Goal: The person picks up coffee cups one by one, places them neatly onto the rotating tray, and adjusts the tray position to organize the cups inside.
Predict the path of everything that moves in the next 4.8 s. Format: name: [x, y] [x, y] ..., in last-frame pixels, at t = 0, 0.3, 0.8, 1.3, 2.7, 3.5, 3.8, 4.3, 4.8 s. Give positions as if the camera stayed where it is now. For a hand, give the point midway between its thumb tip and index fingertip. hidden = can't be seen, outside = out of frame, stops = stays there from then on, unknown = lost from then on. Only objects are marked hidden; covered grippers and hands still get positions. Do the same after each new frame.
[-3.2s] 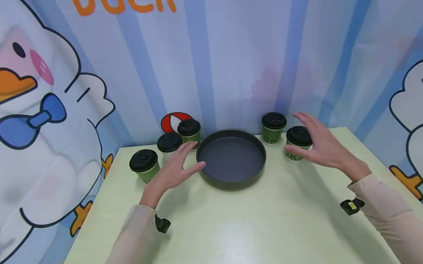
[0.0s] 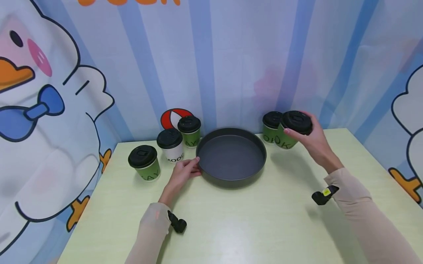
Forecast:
green coffee cup with black lid: [293, 130] [279, 130] [254, 145] [239, 158] [232, 163] [225, 163] [220, 161] [214, 160] [210, 157]
right hand: [287, 121] [273, 122] [250, 135] [234, 148] [261, 152] [258, 156] stops

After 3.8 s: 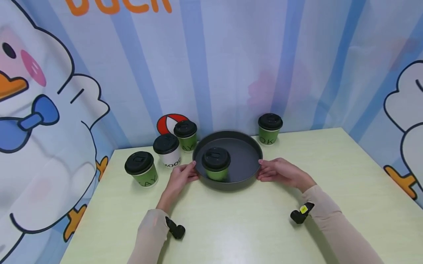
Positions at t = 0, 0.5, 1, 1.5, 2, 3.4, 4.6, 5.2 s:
green coffee cup with black lid: [217, 164] [211, 163] [207, 160] [204, 157] stops
right hand: [254, 163] [254, 163] [254, 160] [254, 159] [254, 163] [267, 121] [261, 124] [263, 120]

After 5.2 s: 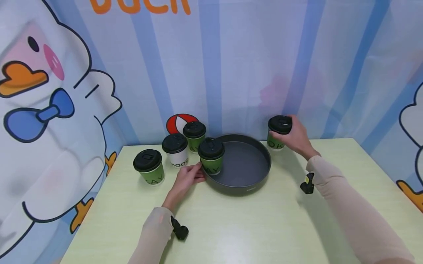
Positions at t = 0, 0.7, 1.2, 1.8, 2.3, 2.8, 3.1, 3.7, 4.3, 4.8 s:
green coffee cup with black lid: [211, 156] [211, 156] [211, 156] [211, 156] [211, 156] [211, 156] [211, 156] [211, 156] [210, 150] [211, 146]
green coffee cup with black lid: [279, 132] [267, 129] [247, 152] [238, 164] [235, 167] [235, 167] [234, 167] [234, 167] [227, 166] [223, 165]
right hand: [273, 125] [262, 122] [242, 144] [233, 155] [230, 159] [229, 159] [249, 144] [262, 160] [262, 164] [262, 167]

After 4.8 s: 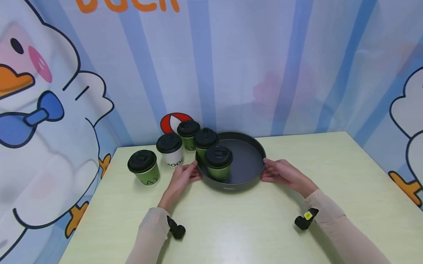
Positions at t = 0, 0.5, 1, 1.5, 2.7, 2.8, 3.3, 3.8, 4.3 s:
green coffee cup with black lid: [206, 144] [208, 141] [213, 136] [217, 136] stops
green coffee cup with black lid: [219, 163] [214, 160] [210, 157] [208, 154] stops
left hand: [198, 162] [198, 162] [198, 162] [199, 162] [190, 162] [183, 156] [147, 152] stops

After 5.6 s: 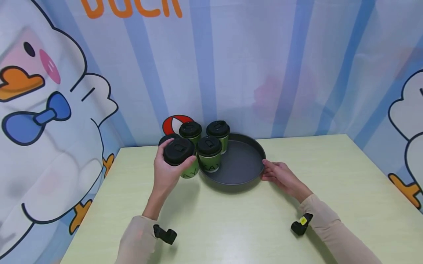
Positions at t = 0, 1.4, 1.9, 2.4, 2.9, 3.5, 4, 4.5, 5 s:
green coffee cup with black lid: [218, 137] [218, 137] [218, 137] [218, 137] [218, 137] [218, 137] [226, 135] [230, 135] [236, 135]
green coffee cup with black lid: [210, 154] [210, 154] [210, 154] [210, 154] [210, 154] [210, 154] [209, 147] [210, 144] [213, 140]
green coffee cup with black lid: [182, 158] [227, 167] [228, 167] [228, 167] [227, 167] [227, 167] [219, 165] [215, 163] [211, 161]
left hand: [186, 147] [228, 154] [228, 154] [228, 155] [200, 155] [198, 164] [201, 166] stops
right hand: [258, 162] [257, 162] [257, 162] [257, 161] [258, 161] [257, 163] [255, 172] [257, 166] [257, 163]

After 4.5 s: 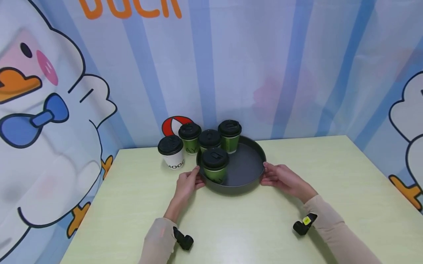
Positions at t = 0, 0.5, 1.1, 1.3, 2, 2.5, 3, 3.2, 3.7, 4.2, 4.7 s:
green coffee cup with black lid: [230, 136] [236, 137] [245, 139] [249, 142] [252, 145] stops
green coffee cup with black lid: [210, 145] [213, 142] [220, 139] [225, 137] [229, 138] stops
green coffee cup with black lid: [215, 165] [211, 162] [208, 155] [207, 151] stops
white coffee cup with black lid: [172, 153] [172, 153] [172, 153] [172, 153] [172, 153] [172, 153] [172, 153] [172, 152] [172, 152] [174, 156] [192, 152]
left hand: [201, 168] [200, 168] [200, 168] [200, 167] [199, 167] [172, 156] [171, 139] [175, 140] [175, 142] [176, 144] [194, 140]

